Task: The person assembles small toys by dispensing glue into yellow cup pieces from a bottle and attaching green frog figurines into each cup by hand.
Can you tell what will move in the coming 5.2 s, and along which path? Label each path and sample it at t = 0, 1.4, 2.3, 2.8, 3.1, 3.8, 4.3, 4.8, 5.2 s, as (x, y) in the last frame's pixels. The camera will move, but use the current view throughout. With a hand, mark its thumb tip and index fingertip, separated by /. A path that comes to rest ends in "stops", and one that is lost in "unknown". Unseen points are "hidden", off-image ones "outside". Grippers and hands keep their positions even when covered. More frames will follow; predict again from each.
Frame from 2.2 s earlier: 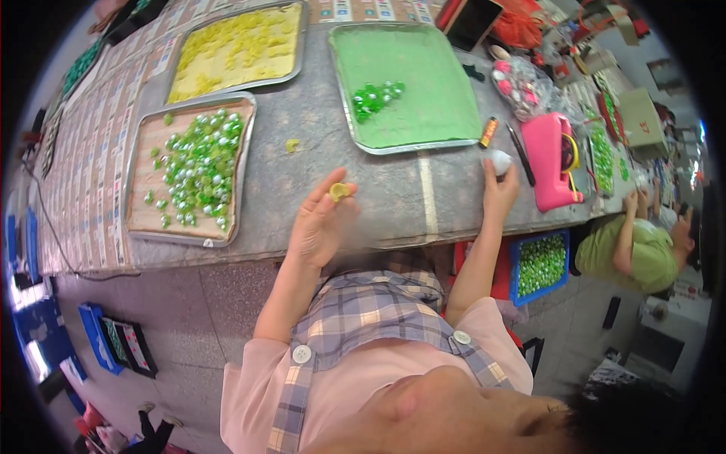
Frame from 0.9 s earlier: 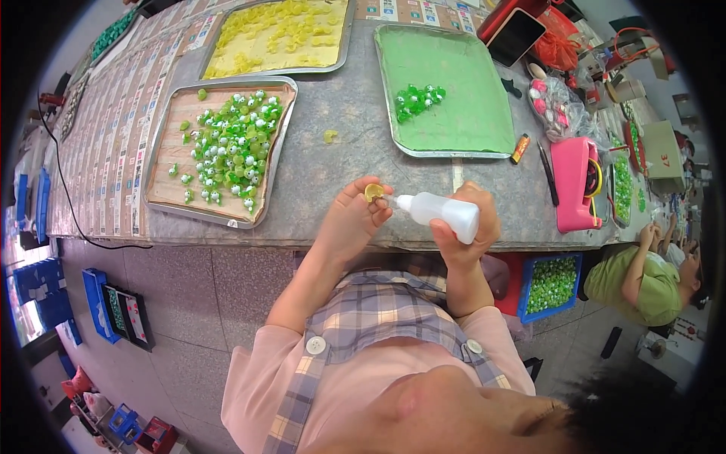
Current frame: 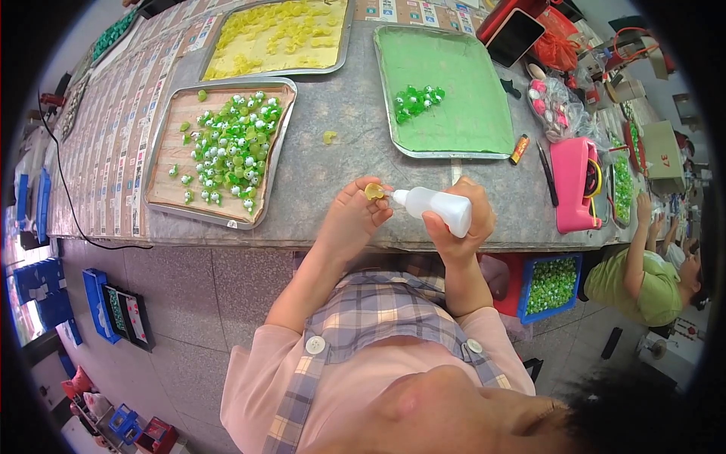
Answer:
white plastic glue bottle: (438, 208) (522, 179) stops
yellow cup piece: (374, 191) (367, 183) (369, 180) (373, 188) (376, 191) (384, 200) (376, 197) (313, 165) hidden
green frog figurine: hidden hidden (393, 177) (378, 185) (381, 187) (385, 199) (376, 195) (311, 162) hidden
left hand: (364, 186)/(373, 180) (354, 182)/(367, 173) (354, 179)/(371, 169) (370, 189)/(377, 177) (374, 196)/(379, 176) (376, 199)/(382, 183) (369, 194)/(376, 182) (305, 164)/(306, 151) (227, 145)/(220, 139)
right hand: (416, 211)/(445, 194) (477, 111)/(475, 97) (397, 187)/(394, 169) (397, 199)/(391, 187) (395, 206)/(387, 192) (389, 207)/(393, 190) (381, 203)/(380, 186) (352, 168)/(345, 153) (338, 143)/(333, 141)

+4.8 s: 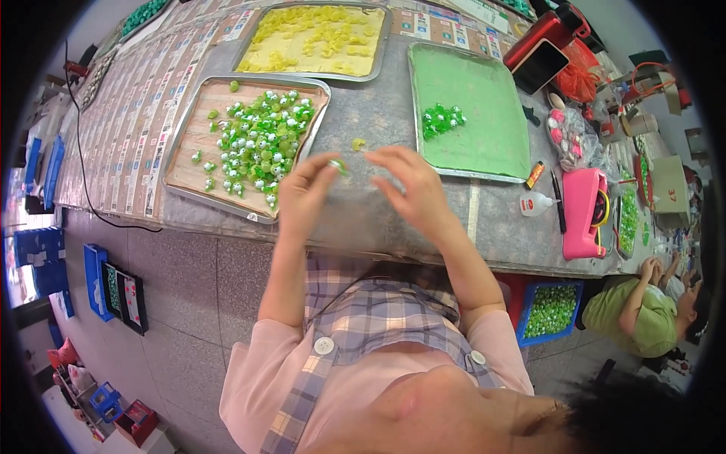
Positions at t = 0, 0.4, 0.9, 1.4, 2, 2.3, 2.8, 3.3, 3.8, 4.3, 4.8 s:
white plastic glue bottle: (534, 204) (534, 204) (534, 204) (534, 204) (523, 207) (479, 231) (453, 233) (464, 230) (459, 227) (448, 227) (533, 194)
yellow cup piece: (358, 144) (366, 155) (378, 172) (389, 189) (401, 196) (395, 199) (393, 198) (394, 198) (395, 198) (394, 198) (387, 195)
left hand: (333, 167)/(334, 155) (255, 139)/(248, 132) (393, 206)/(402, 190) (381, 195)/(387, 177) (381, 194)/(395, 182) (378, 192)/(395, 184) (378, 195)/(393, 186) (379, 192)/(393, 187) (379, 190)/(394, 186) (377, 192)/(394, 187) (373, 189)/(388, 183)
right hand: (379, 177)/(374, 162) (364, 151)/(359, 148) (403, 190)/(405, 181) (523, 209)/(529, 206) (514, 212)/(516, 196) (457, 242)/(487, 220) (432, 236)/(461, 225) (441, 232)/(469, 223) (439, 228)/(468, 218) (430, 227)/(457, 220) (527, 197)/(533, 190)

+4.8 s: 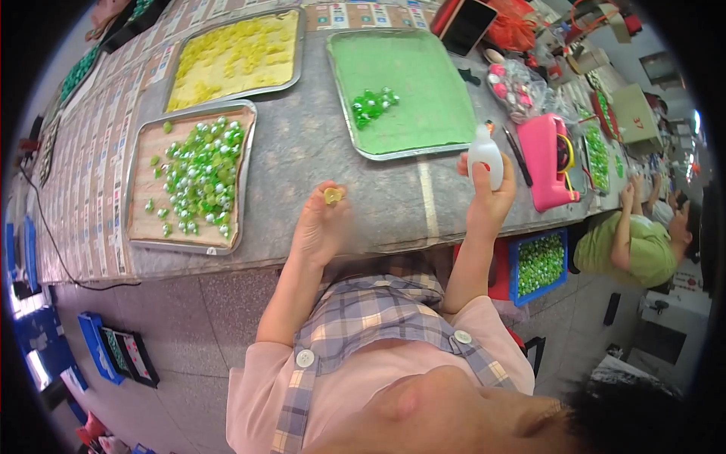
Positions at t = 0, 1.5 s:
right hand: (480, 162)/(486, 153) (370, 199)/(361, 181)

